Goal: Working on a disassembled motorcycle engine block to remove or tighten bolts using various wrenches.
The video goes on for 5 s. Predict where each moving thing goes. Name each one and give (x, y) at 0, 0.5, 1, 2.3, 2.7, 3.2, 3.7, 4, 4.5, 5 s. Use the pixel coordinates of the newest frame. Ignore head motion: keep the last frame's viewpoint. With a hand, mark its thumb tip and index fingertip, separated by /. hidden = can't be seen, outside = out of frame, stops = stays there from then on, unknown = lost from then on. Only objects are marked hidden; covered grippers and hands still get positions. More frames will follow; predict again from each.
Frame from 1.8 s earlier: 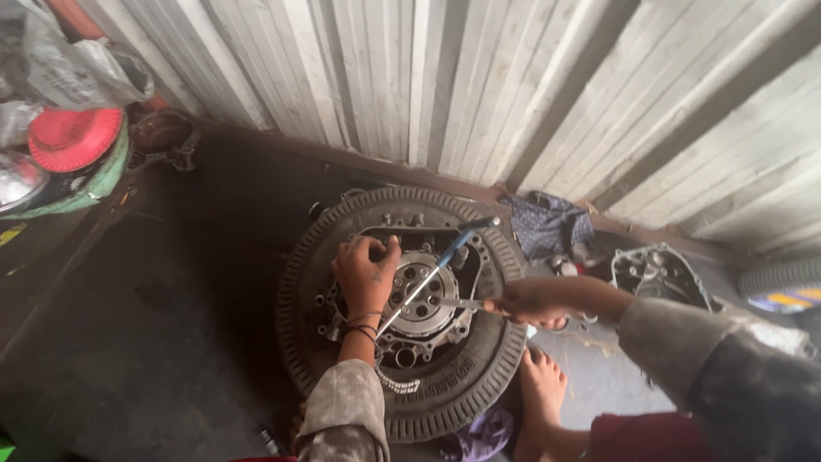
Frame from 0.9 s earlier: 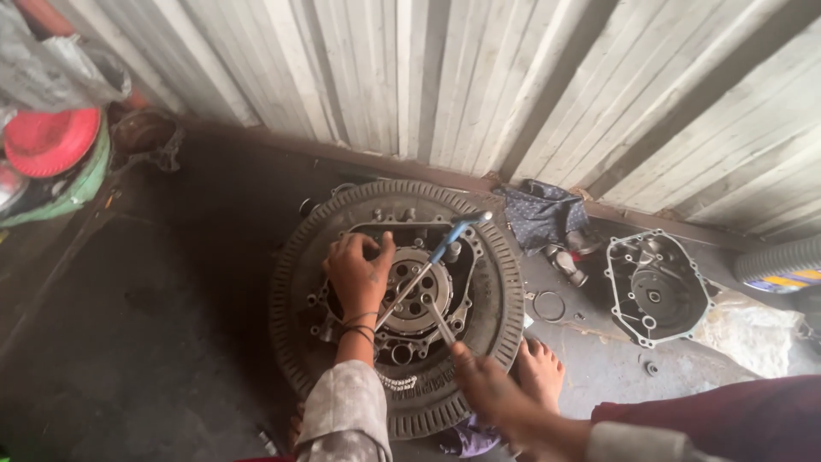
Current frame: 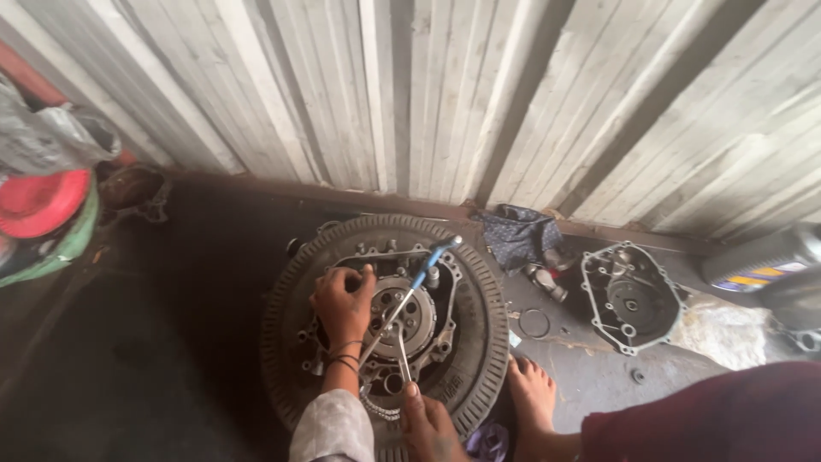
silver ring spanner: (407, 379) (434, 372) (440, 356) (398, 359) (418, 359) (462, 339) (455, 342) (450, 345) stops
left hand: (372, 272)/(362, 282) (367, 271)/(358, 283) (365, 272)/(358, 284) (419, 304)/(370, 272) (417, 306)/(382, 278) (407, 293)/(353, 273) (413, 289)/(371, 267) (397, 274)/(384, 266) (405, 278)/(399, 264) (425, 280)/(418, 264)
right hand: (421, 382)/(413, 415) (440, 379)/(428, 397) (445, 356)/(439, 379) (399, 360)/(383, 367) (423, 367)/(411, 374) (451, 331)/(447, 350) (449, 335)/(445, 358) (445, 337)/(443, 358) (444, 338)/(441, 360) (442, 339)/(436, 361)

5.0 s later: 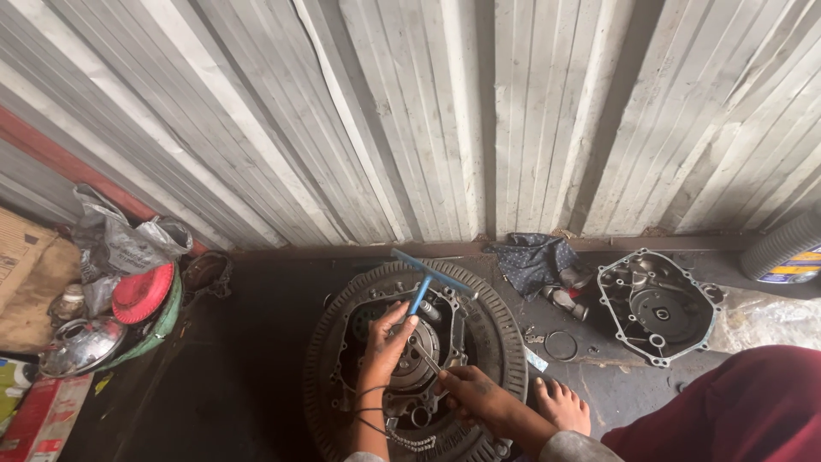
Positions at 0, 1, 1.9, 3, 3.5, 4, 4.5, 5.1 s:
silver ring spanner: (446, 379) (449, 390) (448, 376) (437, 377) (442, 378) (390, 406) (395, 405) (384, 405)
blue T-handle socket wrench: (399, 334) (420, 342) (415, 340) (411, 344) (412, 346) (423, 346) (424, 352) (430, 348)
left hand: (416, 319)/(413, 305) (419, 319)/(408, 284) (386, 355)/(387, 372) (387, 367)/(392, 393) (381, 367)/(389, 383) (357, 368)/(378, 369) (374, 371)/(388, 373) (379, 375)/(392, 386)
right hand: (440, 372)/(439, 394) (443, 384)/(441, 407) (446, 378)/(438, 399) (438, 377)/(432, 397) (440, 379)/(434, 397) (387, 411)/(378, 423) (391, 405)/(385, 412) (384, 402)/(372, 414)

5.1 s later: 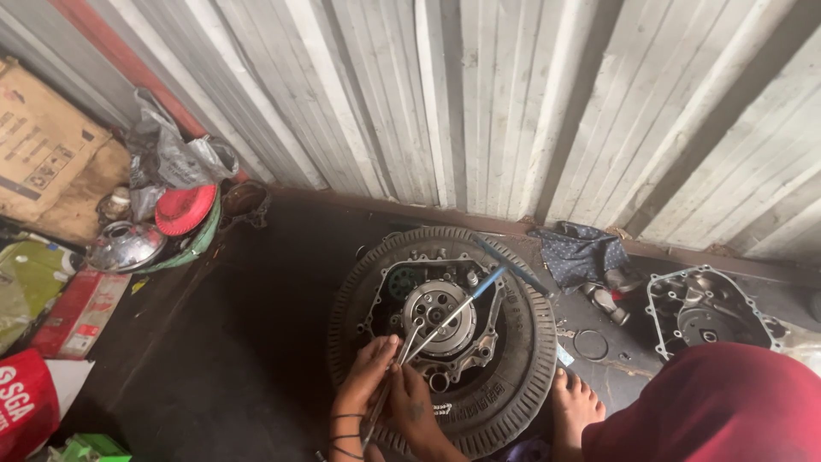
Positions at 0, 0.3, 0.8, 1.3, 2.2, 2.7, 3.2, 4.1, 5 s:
silver ring spanner: (395, 367) (382, 360) (346, 358) (317, 317) (338, 298) (356, 285) (363, 281) (341, 328) (362, 371)
blue T-handle socket wrench: (448, 320) (448, 317) (442, 312) (438, 307) (435, 311) (433, 311) (431, 308) stops
left hand: (393, 337)/(403, 349) (374, 347)/(374, 367) (345, 367)/(322, 405) (304, 317)/(280, 343) (333, 291)/(320, 290) (349, 285)/(329, 272) (356, 279)/(337, 267) (334, 333)/(314, 332) (349, 369)/(331, 417)
right hand: (395, 364)/(382, 373) (391, 358)/(380, 364) (386, 348)/(387, 363) (382, 375)/(379, 352) (373, 386)/(380, 357) (374, 387)/(376, 358) (374, 385)/(377, 360) (367, 385)/(372, 352) (368, 383)/(375, 351)

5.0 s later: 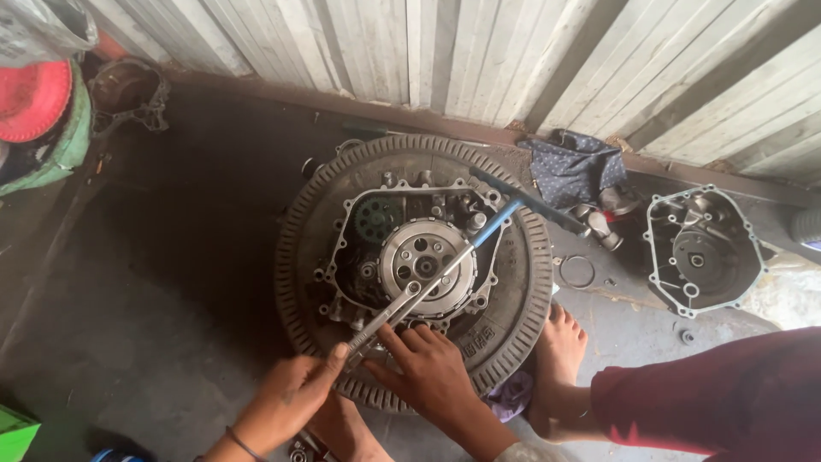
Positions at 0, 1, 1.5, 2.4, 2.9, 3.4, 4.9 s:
silver ring spanner: (357, 344) (337, 285) (346, 261) (260, 286) (269, 300) (270, 262) (317, 262)
blue T-handle socket wrench: (448, 268) (452, 266) (448, 271) (437, 260) (429, 266) (420, 259) (418, 251)
left hand: (342, 345)/(318, 400) (334, 275)/(272, 299) (339, 259)/(292, 255) (250, 299)/(241, 346) (309, 336)/(271, 352) (308, 294)/(277, 307) (307, 306)/(306, 260)
right hand: (371, 367)/(380, 326) (380, 366)/(382, 327) (382, 367)/(382, 330) (367, 369)/(366, 322) (348, 352)/(343, 308) (339, 346)/(340, 311) (321, 291)/(326, 289)

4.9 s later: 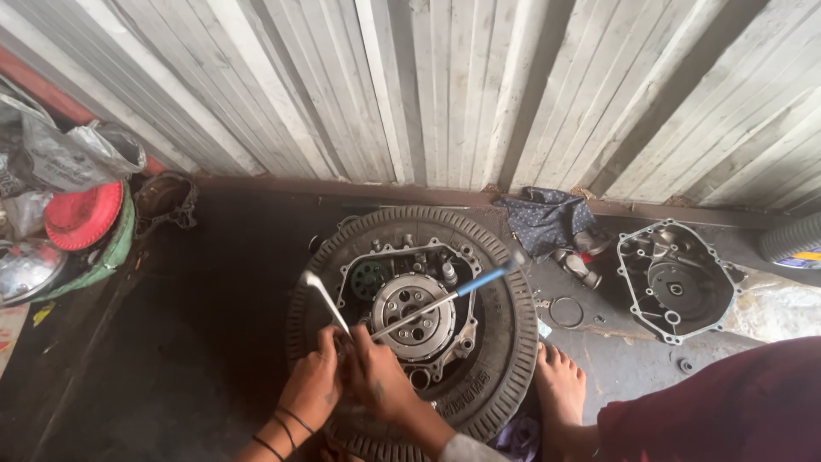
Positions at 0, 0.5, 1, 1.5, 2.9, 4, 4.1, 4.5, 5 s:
silver ring spanner: (344, 326) (400, 380) (387, 385) (389, 380) (382, 386) (404, 399) (413, 401) (475, 366) (478, 376)
blue T-handle socket wrench: (426, 308) (418, 297) (417, 298) (412, 295) (415, 288) (412, 298) (411, 299) (397, 294) (394, 296)
left hand: (338, 366)/(334, 326) (354, 350)/(345, 353) (351, 346)/(342, 354) (349, 347)/(341, 355) (365, 356)/(357, 361) (367, 367)/(355, 368) (373, 370)/(361, 372) (434, 395)/(419, 406) (443, 398)/(432, 407)
right hand: (350, 349)/(353, 348) (387, 404)/(371, 408) (382, 386)/(379, 415) (385, 379)/(377, 411) (376, 387)/(358, 417) (404, 401)/(395, 430) (413, 399)/(409, 428) (479, 368)/(483, 389) (484, 381)/(488, 406)

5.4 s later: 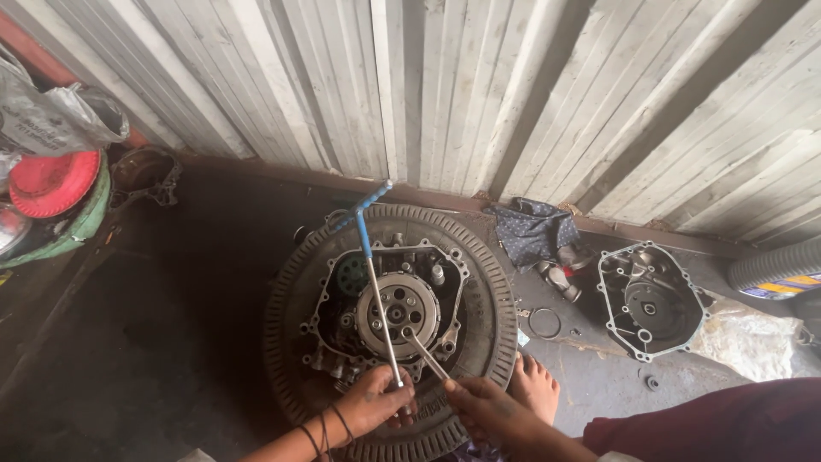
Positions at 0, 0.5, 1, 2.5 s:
silver ring spanner: (445, 379) (429, 384) (410, 396) (478, 230)
blue T-handle socket wrench: (375, 285) (375, 285) (404, 304) (415, 296)
left hand: (413, 388)/(409, 394) (407, 389)/(402, 390) (332, 400)/(330, 382) (365, 339)/(350, 355)
right hand: (446, 385)/(453, 409) (426, 391)/(411, 403) (405, 416)/(393, 418) (457, 235)/(462, 223)

